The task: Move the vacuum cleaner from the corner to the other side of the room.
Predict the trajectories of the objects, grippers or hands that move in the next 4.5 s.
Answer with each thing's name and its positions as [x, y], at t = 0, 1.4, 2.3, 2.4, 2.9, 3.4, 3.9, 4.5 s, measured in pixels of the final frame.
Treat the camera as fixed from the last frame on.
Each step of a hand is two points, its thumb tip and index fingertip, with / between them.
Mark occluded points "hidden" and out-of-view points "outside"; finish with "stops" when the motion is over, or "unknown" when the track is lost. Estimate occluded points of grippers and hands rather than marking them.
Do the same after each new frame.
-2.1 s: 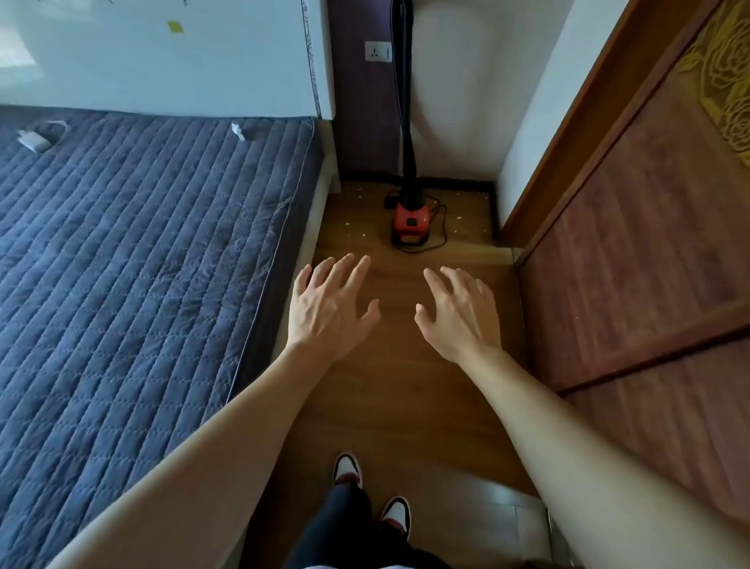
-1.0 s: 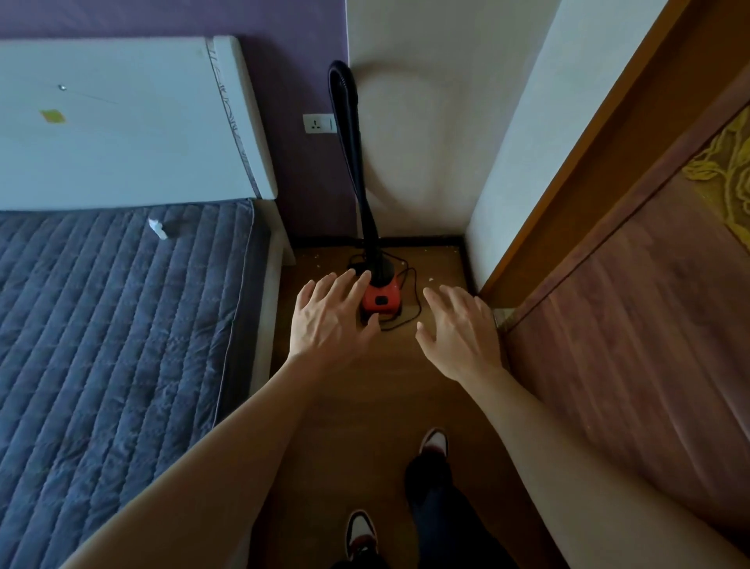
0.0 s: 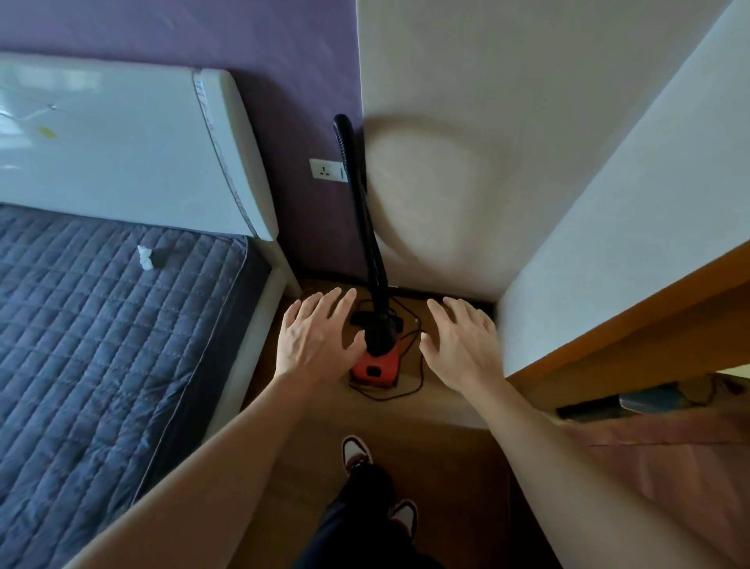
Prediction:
red and black vacuum cleaner: [379, 355] [379, 355] [384, 358] [384, 360] [384, 358] [370, 355] [351, 331] [314, 291]
left hand: [360, 329]/[347, 291] [372, 301]/[355, 288] [384, 328]/[374, 326] [383, 328]/[376, 327] [382, 323]/[377, 326] [371, 322]/[368, 329] [352, 296]/[347, 302] [303, 220]/[292, 228]
right hand: [422, 334]/[434, 303] [394, 277]/[395, 259] [365, 285]/[370, 270] [363, 284]/[367, 272] [358, 285]/[364, 287] [354, 280]/[361, 283] [335, 240]/[347, 247] [262, 119]/[286, 122]

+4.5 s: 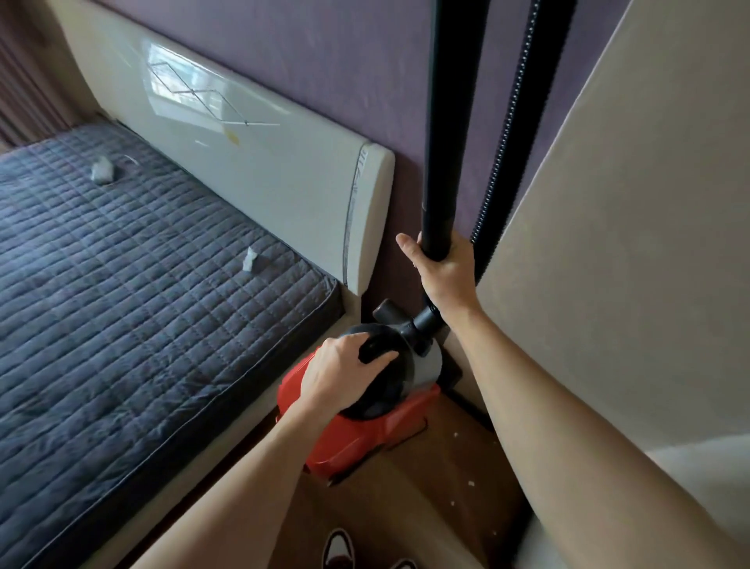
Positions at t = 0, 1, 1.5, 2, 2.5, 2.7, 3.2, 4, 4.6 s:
red and black vacuum cleaner: [366, 407] [240, 492] outside outside hidden hidden hidden hidden hidden
left hand: [391, 350]/[376, 345] [236, 419]/[225, 431] outside unknown
right hand: [400, 240]/[423, 256] [163, 301]/[210, 307] outside unknown

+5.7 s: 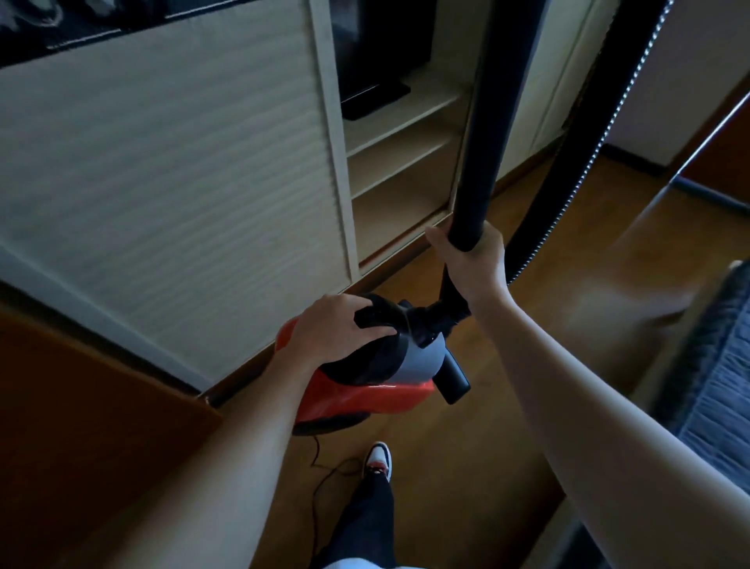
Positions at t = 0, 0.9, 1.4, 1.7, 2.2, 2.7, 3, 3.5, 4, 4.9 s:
red and black vacuum cleaner: [359, 375] [477, 203] [596, 148] [639, 124] [674, 86] [708, 61] [735, 55] outside outside outside
left hand: [394, 326]/[378, 328] [515, 184]/[502, 181] [626, 134]/[607, 128] [673, 108]/[652, 109] [707, 76]/[694, 71] [741, 48]/[724, 54] outside outside outside outside
right hand: [429, 231]/[449, 248] [572, 117]/[583, 141] [688, 75]/[696, 93] [734, 59]/[745, 70] outside outside outside outside outside outside

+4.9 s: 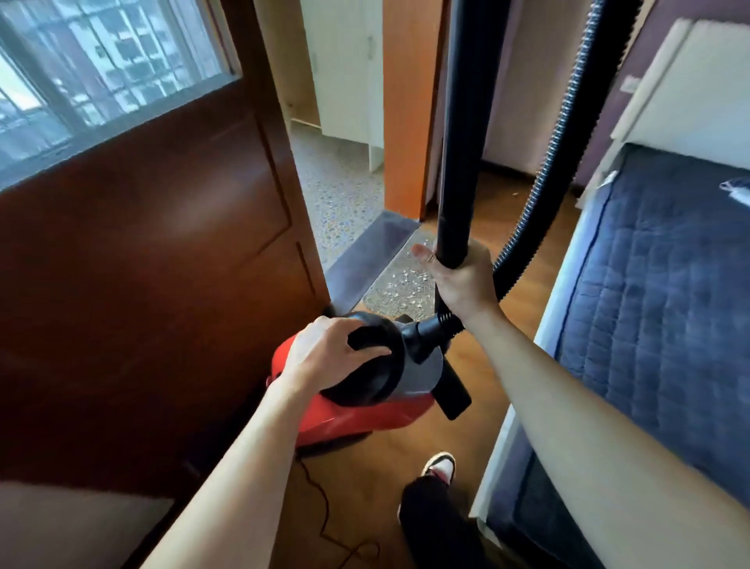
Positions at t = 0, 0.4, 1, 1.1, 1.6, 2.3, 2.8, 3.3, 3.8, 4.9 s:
red and black vacuum cleaner: [357, 393] [437, 299] [501, 240] [508, 230] [528, 177] [571, 134] [585, 112] [576, 99] [563, 94] [535, 182]
left hand: [388, 348]/[362, 344] [485, 250]/[460, 251] [547, 192]/[529, 193] [554, 180]/[539, 182] [564, 136]/[553, 135] [614, 83]/[593, 98] [623, 66]/[605, 76] [601, 60]/[593, 65] [586, 56]/[578, 61] [547, 158]/[541, 162]
right hand: [412, 249]/[443, 270] [513, 176]/[528, 200] [595, 125]/[607, 146] [599, 119]/[611, 138] [609, 74]/[618, 88] [638, 50]/[649, 56] [646, 27]/[653, 38] [621, 21]/[632, 22] [599, 24]/[605, 25] [547, 133]/[552, 134]

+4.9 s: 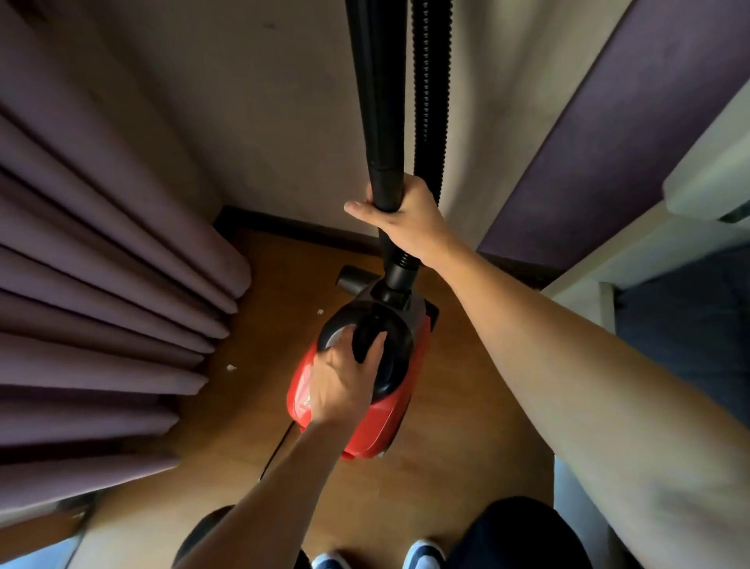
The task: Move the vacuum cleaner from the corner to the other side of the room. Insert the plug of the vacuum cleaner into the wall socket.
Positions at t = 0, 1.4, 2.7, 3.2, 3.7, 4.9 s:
red and black vacuum cleaner: [366, 378] [357, 353] stops
black power cord with plug: [277, 452] [277, 452] [277, 452] [277, 452] [174, 514] [259, 361]
left hand: [377, 334]/[362, 336] [372, 295]/[360, 302] [324, 327]/[313, 314] unknown
right hand: [350, 210]/[375, 216] [348, 211]/[360, 212] [342, 265]/[365, 238] [271, 466]/[262, 444] [279, 457]/[280, 440] [279, 375]/[269, 338]

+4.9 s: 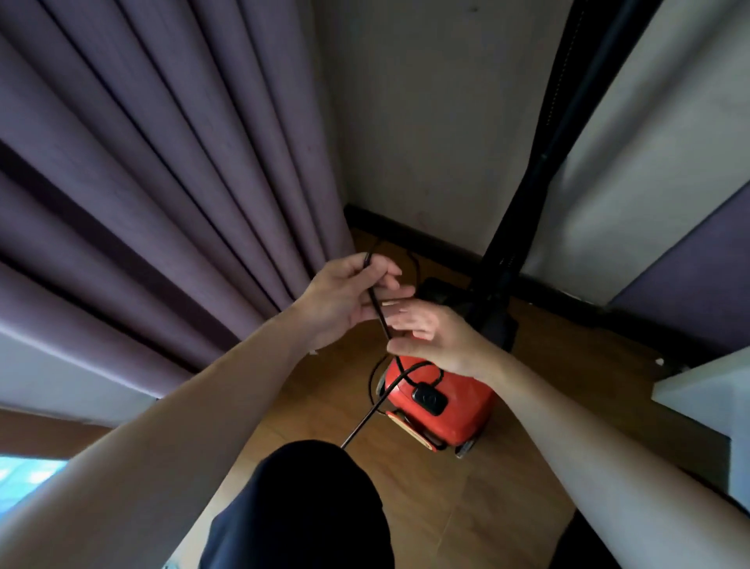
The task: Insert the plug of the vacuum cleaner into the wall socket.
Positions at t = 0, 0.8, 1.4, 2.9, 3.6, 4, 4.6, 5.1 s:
black power cord with plug: [381, 314] [490, 259] [522, 280] [646, 291] [695, 305] [740, 247] outside outside
left hand: [383, 268]/[397, 277] [457, 297]/[468, 311] [523, 206]/[528, 223] [609, 250]/[631, 256] [671, 303]/[673, 304] [668, 285]/[693, 296] outside outside
right hand: [389, 346]/[382, 308] [506, 253]/[502, 254] [509, 310]/[500, 300] [666, 303]/[643, 277] [713, 304]/[693, 303] outside outside outside

